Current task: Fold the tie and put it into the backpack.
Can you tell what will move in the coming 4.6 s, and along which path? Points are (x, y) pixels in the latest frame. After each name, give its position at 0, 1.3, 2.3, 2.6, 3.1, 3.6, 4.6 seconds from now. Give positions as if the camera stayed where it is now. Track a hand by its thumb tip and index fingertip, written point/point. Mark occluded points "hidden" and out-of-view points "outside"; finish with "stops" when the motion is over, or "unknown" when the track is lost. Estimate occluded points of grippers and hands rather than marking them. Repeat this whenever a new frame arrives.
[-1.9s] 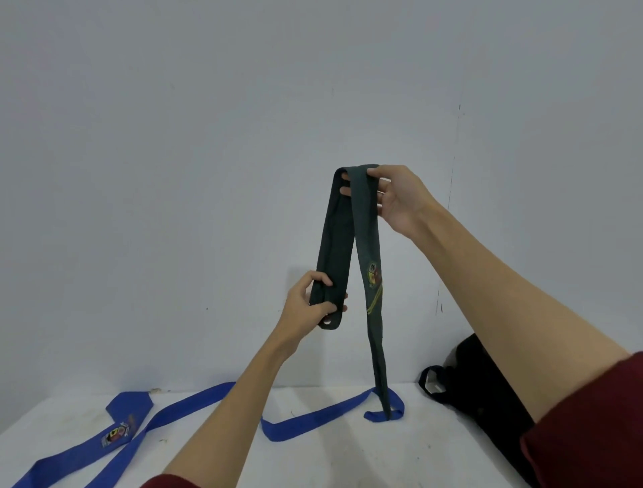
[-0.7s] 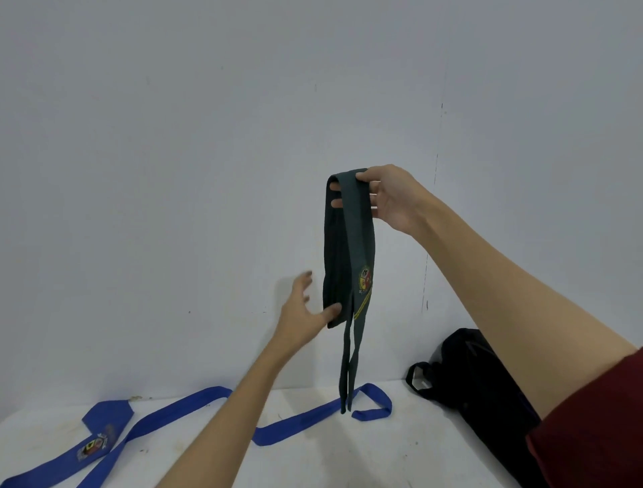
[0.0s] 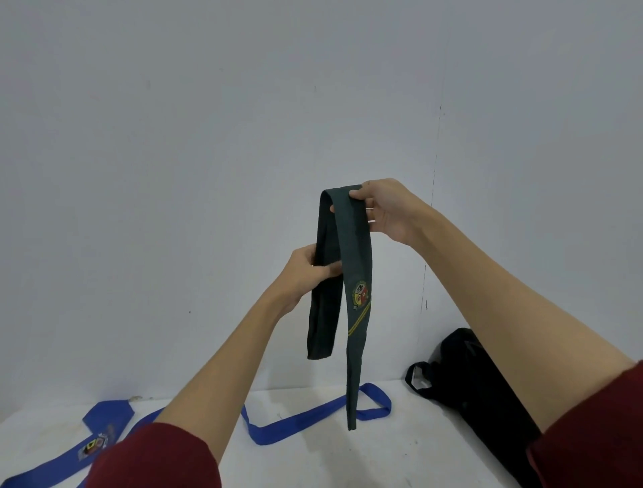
dark green tie: (347, 279) (347, 299) (337, 293) (343, 298) (341, 298) (353, 315) (349, 288)
left hand: (347, 258)/(345, 252) (341, 289)/(335, 271) (317, 223)/(328, 219) (328, 231)/(337, 222) (327, 228)/(346, 235) (355, 260)/(360, 251) (361, 302)/(364, 292)
right hand: (352, 197)/(348, 197) (349, 215)/(350, 215) (333, 228)/(335, 229) (338, 216)/(343, 216) (344, 217)/(349, 216) (347, 218)/(352, 216) (357, 201)/(370, 187)

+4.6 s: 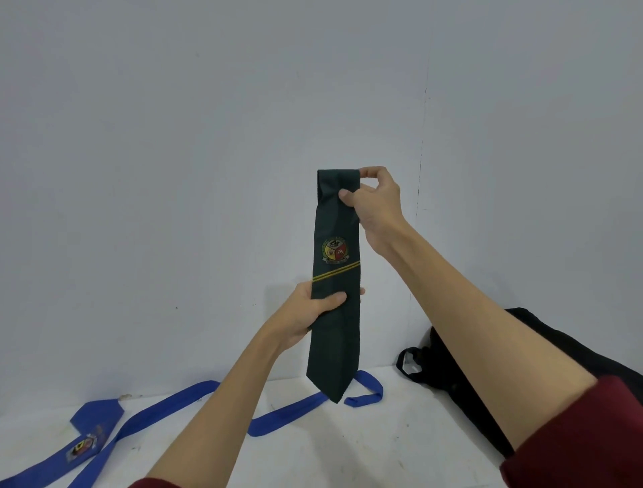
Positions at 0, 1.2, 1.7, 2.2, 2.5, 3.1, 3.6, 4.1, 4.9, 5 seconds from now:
dark green tie: (337, 277) (336, 279) (327, 334) (328, 338) (329, 321) (329, 322) (334, 294) (387, 350) (494, 384) (496, 380)
black backpack: (537, 362) (537, 362) (537, 362) (537, 362) (537, 362) (537, 362) (537, 362) (537, 362) (641, 426) outside
left hand: (349, 290)/(352, 280) (346, 293)/(349, 287) (342, 295)/(349, 279) (344, 301)/(351, 296) (333, 293)/(334, 274) (332, 284)/(326, 269) (329, 282)/(322, 260) (379, 335)/(370, 313) (508, 368)/(504, 354) (511, 365)/(509, 353)
right hand: (341, 188)/(354, 173) (347, 185)/(355, 168) (350, 267)/(350, 265) (353, 277)/(335, 264) (349, 268)/(337, 258) (344, 271)/(320, 283) (334, 313)/(342, 312) (391, 373)/(390, 368) (541, 350)/(542, 352) (545, 344)/(549, 348)

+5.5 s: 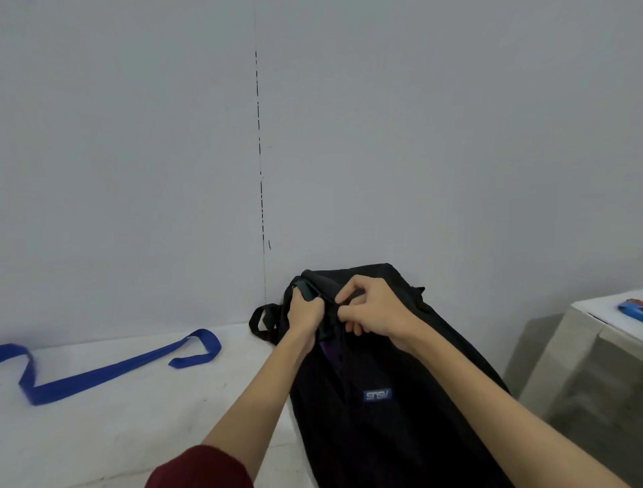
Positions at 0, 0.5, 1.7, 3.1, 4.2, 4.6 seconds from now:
blue tie: (65, 387) (65, 387) (65, 387) outside outside outside
black backpack: (392, 382) (415, 361) (390, 351) (237, 343) stops
left hand: (318, 303)/(319, 291) (314, 322)/(320, 287) (255, 306)/(262, 304) (6, 229)/(1, 227) (6, 181)/(20, 195) outside/(25, 93)
right hand: (342, 315)/(341, 307) (331, 321)/(335, 321) (305, 305)/(318, 319) (143, 198)/(124, 207) (161, 95)/(123, 86) (18, 173)/(17, 113)

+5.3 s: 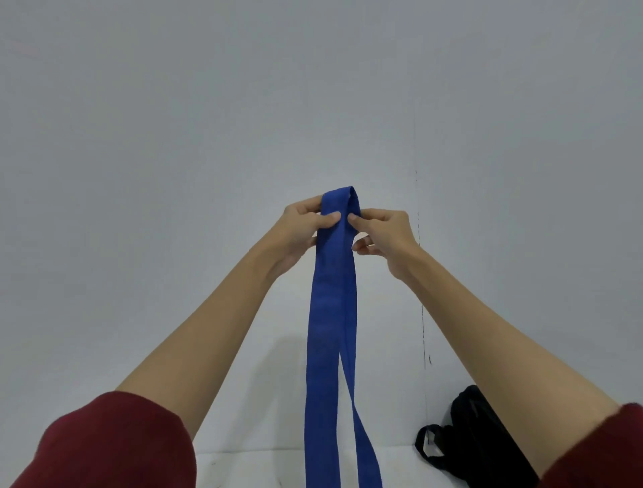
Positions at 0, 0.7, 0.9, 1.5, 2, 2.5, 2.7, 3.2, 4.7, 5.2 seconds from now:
blue tie: (332, 322) (336, 330) (339, 329) (312, 356) (299, 356) (297, 366) (294, 372) (314, 348) (330, 383) (320, 384)
left hand: (338, 215)/(347, 201) (336, 212)/(335, 203) (335, 201)/(330, 195) (319, 243)/(330, 237) (297, 244)/(313, 239) (299, 238)/(316, 234) (301, 240)/(318, 239) (309, 237)/(323, 234) (318, 274)/(330, 280) (320, 278)/(327, 287)
right hand: (349, 216)/(347, 216) (323, 243)/(329, 250) (332, 226)/(329, 230) (334, 246)/(322, 297) (318, 287)/(304, 285) (310, 285)/(320, 285) (306, 281)/(307, 294) (303, 295)/(304, 296) (318, 304)/(312, 313) (318, 294)/(315, 293)

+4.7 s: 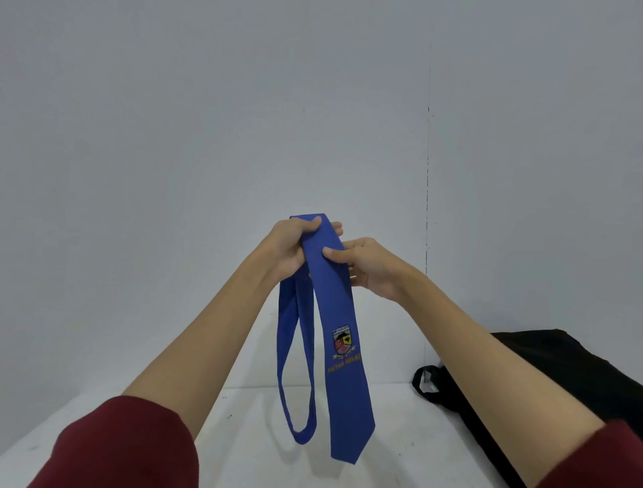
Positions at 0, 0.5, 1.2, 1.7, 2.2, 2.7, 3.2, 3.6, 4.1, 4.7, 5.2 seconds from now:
blue tie: (332, 322) (321, 323) (336, 324) (354, 309) (384, 302) (369, 298) (395, 291) (380, 284) (384, 303) (385, 314) (382, 322)
left hand: (319, 218)/(333, 225) (322, 222)/(329, 233) (311, 213)/(341, 230) (351, 305)/(358, 300) (347, 313)/(346, 301) (371, 343)/(369, 321) (366, 357)/(374, 355) (364, 386)/(370, 384) (377, 304)/(366, 283) (366, 222)/(373, 230) (358, 226)/(365, 231)
right hand: (320, 248)/(314, 258) (320, 238)/(316, 239) (325, 234)/(322, 237) (348, 204)/(332, 213) (370, 207)/(357, 216) (362, 198)/(346, 203) (388, 195)/(377, 199) (385, 191)/(376, 186) (376, 202)/(362, 203) (379, 221)/(371, 222) (373, 225)/(370, 224)

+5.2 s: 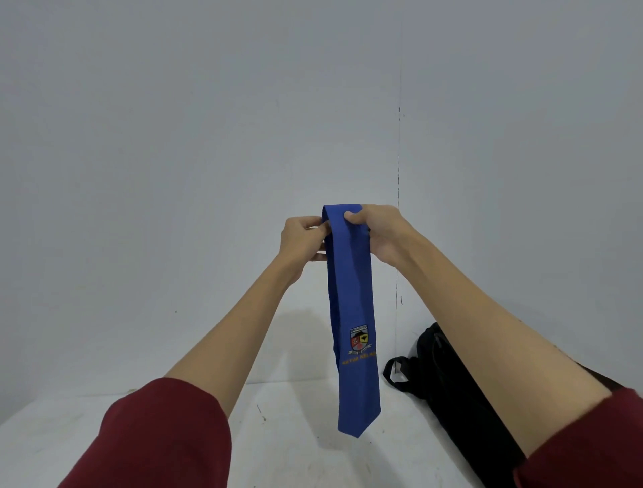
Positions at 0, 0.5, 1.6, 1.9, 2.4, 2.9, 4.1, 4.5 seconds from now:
blue tie: (354, 315) (348, 315) (341, 309) (342, 320) (341, 316) (340, 316) (339, 318) (337, 306)
left hand: (331, 221)/(338, 226) (329, 220)/(339, 226) (322, 219)/(332, 221) (325, 232)/(335, 230) (325, 240)/(325, 243) (348, 285)/(348, 285) (351, 298)/(335, 273) (350, 292)/(347, 288)
right hand: (346, 220)/(342, 219) (341, 228)/(342, 223) (339, 230)/(342, 225) (337, 232)/(340, 223) (339, 227)/(342, 217) (337, 222)/(342, 214) (337, 222)/(338, 212) (336, 216)/(337, 206)

